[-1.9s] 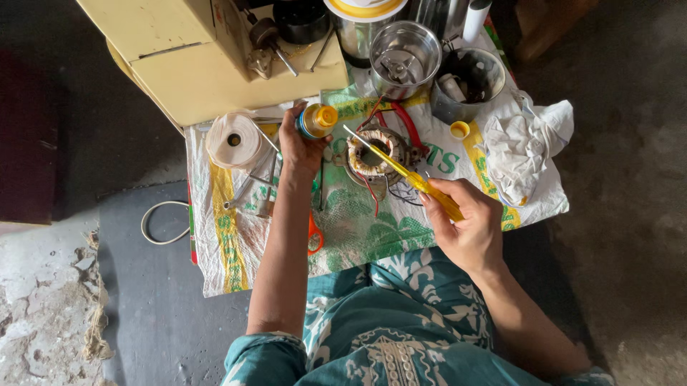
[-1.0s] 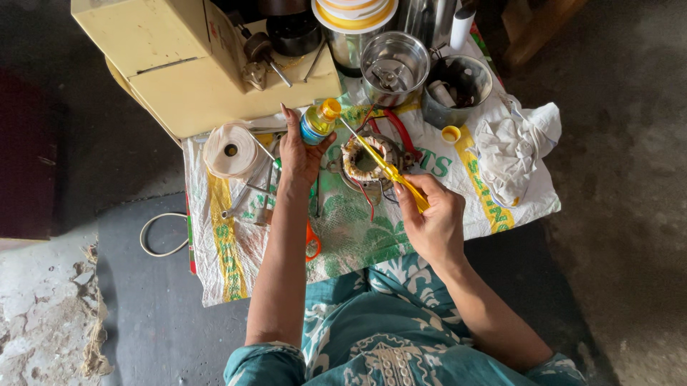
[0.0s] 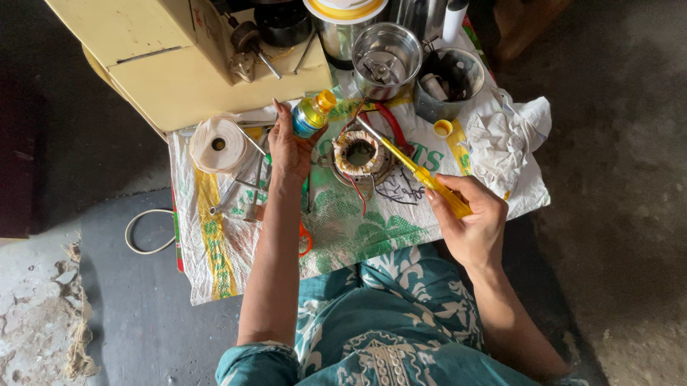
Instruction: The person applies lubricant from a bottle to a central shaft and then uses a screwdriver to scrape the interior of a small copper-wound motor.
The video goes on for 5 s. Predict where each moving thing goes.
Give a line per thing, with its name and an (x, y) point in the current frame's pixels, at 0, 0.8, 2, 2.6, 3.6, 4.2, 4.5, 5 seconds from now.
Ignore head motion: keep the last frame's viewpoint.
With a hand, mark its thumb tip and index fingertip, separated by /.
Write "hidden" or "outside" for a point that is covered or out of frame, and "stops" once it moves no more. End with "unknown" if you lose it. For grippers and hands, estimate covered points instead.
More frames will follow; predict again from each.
small oil bottle with blue label: (311, 115) (311, 117) (314, 124) (284, 112) (298, 116) (304, 125) stops
yellow screwdriver: (422, 175) (408, 181) (452, 163) (420, 164) (410, 163) (416, 163) stops
red-handled cutting pliers: (391, 124) (391, 124) (391, 124) (391, 124) (391, 124) (395, 129) (416, 128) (407, 124)
small yellow bottle nozzle plug: (326, 99) (327, 107) (332, 123) (298, 106) (314, 111) (317, 123) stops
left hand: (278, 107)/(296, 103) (278, 107)/(300, 105) (286, 108)/(303, 104) (256, 106)/(267, 92) (270, 110)/(280, 93) (278, 117)/(291, 106) stops
right hand: (433, 192)/(437, 177) (418, 201)/(419, 190) (456, 177)/(461, 165) (420, 179)/(427, 168) (397, 177)/(410, 145) (416, 160)/(424, 132) (442, 138)/(449, 115) (400, 128)/(424, 101)

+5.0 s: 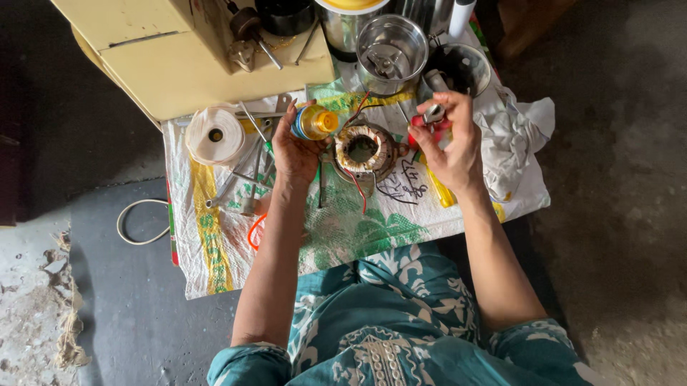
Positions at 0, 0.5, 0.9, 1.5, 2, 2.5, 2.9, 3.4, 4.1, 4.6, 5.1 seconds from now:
small oil bottle with blue label: (315, 122) (315, 127) (309, 125) (312, 122) (313, 120) (316, 120) (321, 119) (308, 116) (304, 119) (321, 119) (325, 132)
red-handled cutting pliers: (428, 124) (403, 141) (460, 102) (370, 194) (371, 198) (376, 193) (372, 192) (359, 182) (367, 170) (444, 169) (431, 189)
small yellow bottle nozzle plug: (328, 122) (331, 133) (327, 132) (332, 139) (334, 145) (338, 149) (338, 149) (328, 138) (335, 123) (415, 124) (388, 158)
left hand: (287, 111)/(301, 99) (289, 109)/(296, 96) (283, 109)/(294, 95) (289, 104)/(300, 87) (300, 100)/(305, 80) (307, 108)/(310, 82) (312, 92)/(314, 78) (289, 84)/(299, 76) (280, 99)/(288, 94) (297, 110)/(298, 93) (322, 124)/(310, 102)
right hand: (411, 127)/(437, 100) (405, 142)/(415, 114) (451, 121)/(436, 113) (386, 235)/(365, 202) (391, 234)/(363, 198) (386, 231)/(367, 200) (380, 235)/(362, 199) (374, 219)/(360, 206) (373, 217)/(374, 209) (456, 214)/(446, 198) (445, 225)/(439, 218)

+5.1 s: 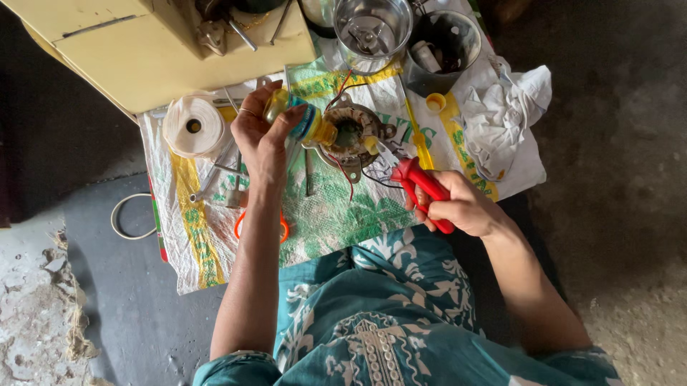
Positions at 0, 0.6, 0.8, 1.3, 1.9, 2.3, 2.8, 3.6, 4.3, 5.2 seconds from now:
small oil bottle with blue label: (299, 119) (304, 115) (307, 111) (309, 104) (306, 101) (302, 93) (314, 87) (331, 83) (347, 78) (344, 83)
red-handled cutting pliers: (412, 177) (421, 170) (438, 141) (426, 118) (420, 130) (422, 131) (425, 134) (424, 133) (422, 135) (416, 138)
small yellow bottle nozzle plug: (370, 144) (383, 133) (407, 99) (399, 90) (393, 107) (398, 105) (402, 103) (401, 102) (398, 105) (394, 108)
left hand: (294, 111)/(281, 87) (324, 119)/(300, 78) (327, 115)/(305, 72) (331, 111)/(309, 66) (333, 108)/(306, 64) (329, 99)/(296, 53) (343, 92)/(308, 45) (357, 91)/(333, 37) (374, 91)/(352, 34) (374, 91)/(344, 37)
right hand: (432, 212)/(425, 205) (437, 206)/(432, 198) (446, 175)/(443, 167) (445, 152)/(441, 133) (433, 165)/(432, 141) (431, 166)/(428, 135) (445, 144)/(453, 126) (445, 136)/(449, 127) (442, 138)/(447, 131) (442, 140)/(445, 134)

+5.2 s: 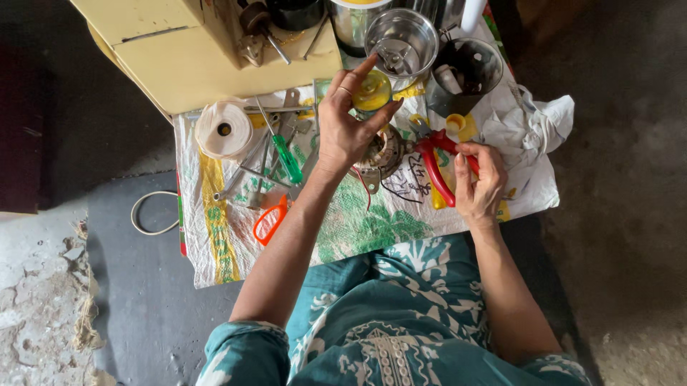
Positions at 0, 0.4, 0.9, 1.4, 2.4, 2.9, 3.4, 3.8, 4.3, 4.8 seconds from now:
small oil bottle with blue label: (370, 94) (366, 90) (365, 86) (372, 80) (324, 98) (321, 102) (323, 104) stops
yellow screwdriver: (436, 188) (436, 188) (436, 188) (436, 188) (436, 188) (436, 188) (436, 188) (436, 188) (418, 170) (440, 209)
red-handled cutting pliers: (435, 151) (438, 148) (440, 147) (439, 146) (439, 147) (428, 148) (412, 123) (412, 140) stops
left hand: (398, 103)/(375, 52) (392, 104)/(372, 50) (390, 101)/(369, 50) (399, 100)/(377, 47) (290, 77)/(330, 79) (281, 86)/(308, 81) (290, 88)/(304, 96) (285, 92)/(301, 95) stops
right hand: (460, 155)/(463, 149) (461, 153)/(463, 150) (463, 152)/(463, 148) (462, 151)/(464, 147) (452, 156)/(463, 146) (429, 177)/(441, 148) (419, 143)/(425, 117) (434, 145)/(441, 129) (421, 182)/(449, 140) (457, 229)/(465, 186)

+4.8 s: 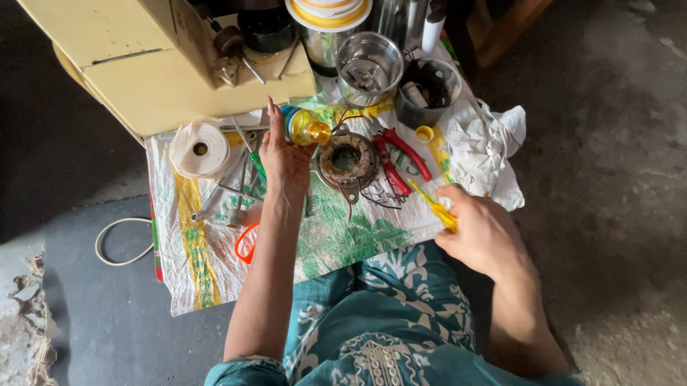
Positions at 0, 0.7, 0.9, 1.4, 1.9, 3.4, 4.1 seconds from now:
small oil bottle with blue label: (303, 127) (291, 124) (314, 123) (235, 102) (275, 119) (305, 117) (266, 125)
yellow screwdriver: (438, 210) (438, 166) (408, 162) (414, 159) stops
green-handled screwdriver: (254, 158) (254, 158) (254, 158) (262, 166) (376, 172) (383, 198) (387, 192)
left hand: (271, 113)/(283, 114) (258, 108)/(272, 105) (279, 109)/(284, 96) (187, 93)/(210, 83) (238, 102)/(259, 99) (280, 106)/(280, 89) (228, 118)/(228, 101)
right hand: (444, 233)/(447, 192) (436, 180)/(441, 161) (416, 168)/(424, 149) (263, 192)/(267, 185) (378, 191)/(384, 165) (405, 204)/(392, 206) (394, 207)/(394, 189)

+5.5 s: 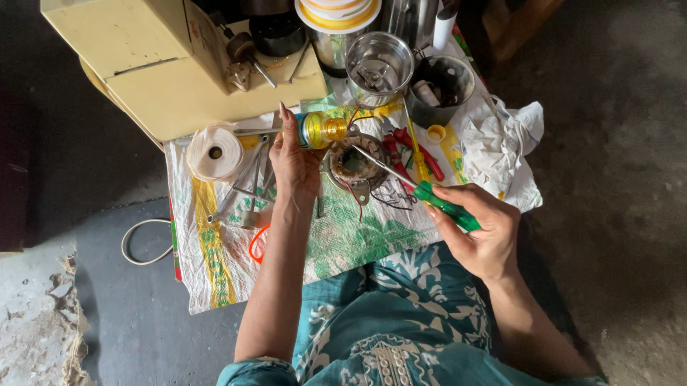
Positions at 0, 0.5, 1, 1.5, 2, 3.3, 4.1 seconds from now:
small oil bottle with blue label: (319, 130) (328, 134) (326, 133) (308, 138) (302, 138) (343, 153) (337, 147)
green-handled screwdriver: (424, 191) (419, 181) (410, 191) (425, 189) (423, 207) (414, 205) (388, 198)
left hand: (282, 114)/(301, 115) (319, 123)/(300, 123) (318, 119)/(301, 123) (269, 124)/(289, 123) (271, 135)/(285, 127) (321, 124)/(328, 111) (302, 124)/(323, 105)
right hand: (434, 209)/(437, 190) (427, 200)/(431, 180) (416, 206)/(416, 197) (430, 204)/(434, 190) (427, 222)/(429, 208) (422, 225)/(426, 211) (414, 204)/(403, 205)

